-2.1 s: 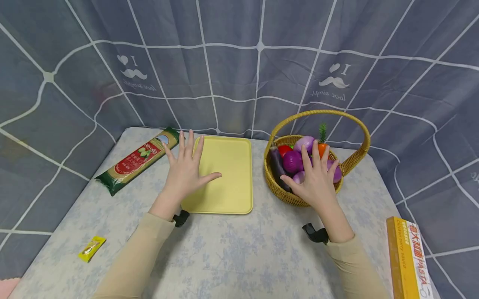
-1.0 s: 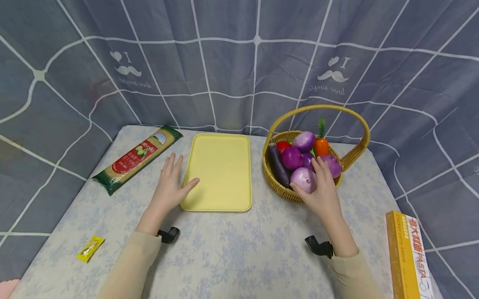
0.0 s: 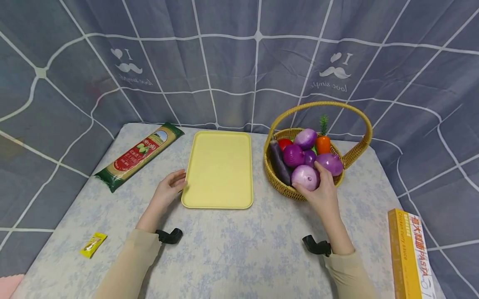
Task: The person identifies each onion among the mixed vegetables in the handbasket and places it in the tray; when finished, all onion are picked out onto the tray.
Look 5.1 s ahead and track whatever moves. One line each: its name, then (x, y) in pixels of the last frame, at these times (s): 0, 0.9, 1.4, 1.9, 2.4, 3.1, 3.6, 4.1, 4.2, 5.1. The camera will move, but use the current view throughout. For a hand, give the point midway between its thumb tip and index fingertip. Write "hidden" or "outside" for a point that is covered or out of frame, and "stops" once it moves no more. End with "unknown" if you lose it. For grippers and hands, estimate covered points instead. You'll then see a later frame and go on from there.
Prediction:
yellow plastic tray: (219, 169) (222, 173) (225, 178) stops
light purple onion: (304, 177) (304, 176) (304, 174) (284, 164) (231, 156) (211, 145) (220, 144) stops
left hand: (182, 175) (185, 183) (188, 188) stops
right hand: (303, 173) (301, 175) (301, 173) (280, 163) (227, 156) (212, 152) (221, 152) (239, 155) (247, 158) (327, 160)

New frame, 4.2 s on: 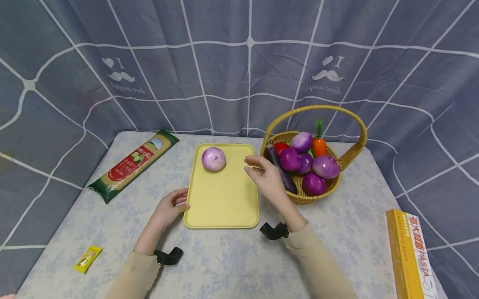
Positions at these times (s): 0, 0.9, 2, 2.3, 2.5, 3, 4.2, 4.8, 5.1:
purple and white onion: (326, 167) (326, 167) (323, 167) (325, 165) (323, 164) (296, 163) (218, 167) (209, 167) (208, 166)
right hand: (243, 163) (323, 163) (320, 164) (322, 163) (321, 162) (296, 163) (217, 164) (211, 165) (211, 166)

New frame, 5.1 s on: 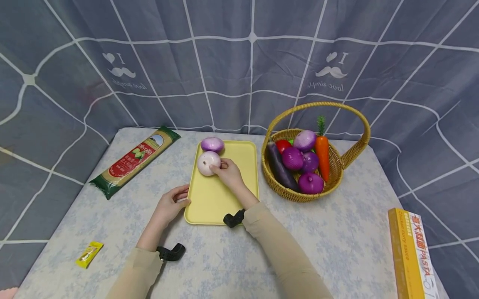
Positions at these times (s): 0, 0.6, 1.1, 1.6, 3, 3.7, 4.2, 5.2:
dark magenta onion: (293, 159) (293, 159) (293, 159) (293, 159) (294, 157) (280, 158) (235, 179) (213, 187)
right hand: (212, 163) (229, 163) (274, 163) (301, 158) (292, 157) (278, 159) (232, 179) (210, 189)

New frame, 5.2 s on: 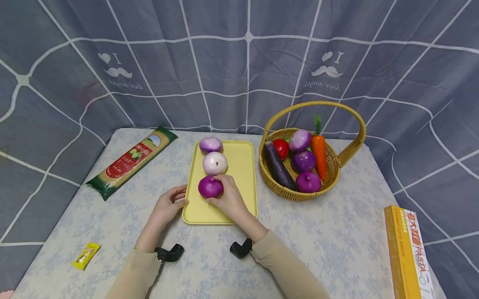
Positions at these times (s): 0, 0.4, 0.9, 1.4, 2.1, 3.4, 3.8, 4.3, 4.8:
right hand: (208, 189) (207, 189) (218, 184) (256, 184) (307, 170) (302, 174) (302, 176) (303, 175) (305, 170)

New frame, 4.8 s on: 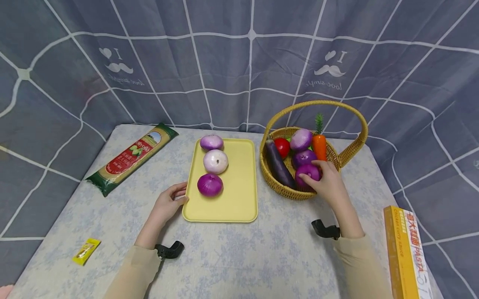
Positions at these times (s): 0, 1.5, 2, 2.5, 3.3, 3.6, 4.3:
dark magenta onion: (308, 175) (234, 150) (235, 148) (238, 150) stops
right hand: (306, 169) (235, 144) (235, 142) (236, 143) (236, 146) (237, 144) (250, 148)

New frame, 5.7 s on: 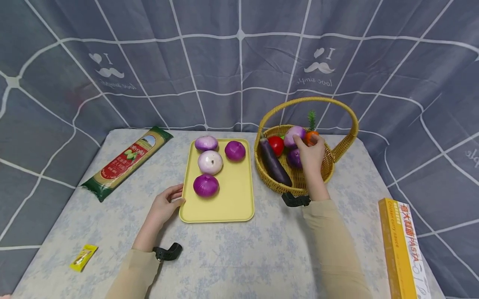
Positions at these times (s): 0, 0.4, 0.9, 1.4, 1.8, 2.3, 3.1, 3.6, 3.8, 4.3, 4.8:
light purple onion: (295, 137) (296, 136) (296, 136) (298, 135) (297, 136) (282, 149) (241, 162) (234, 167) stops
right hand: (302, 135) (297, 134) (296, 136) (296, 136) (296, 137) (282, 148) (242, 162) (234, 166) stops

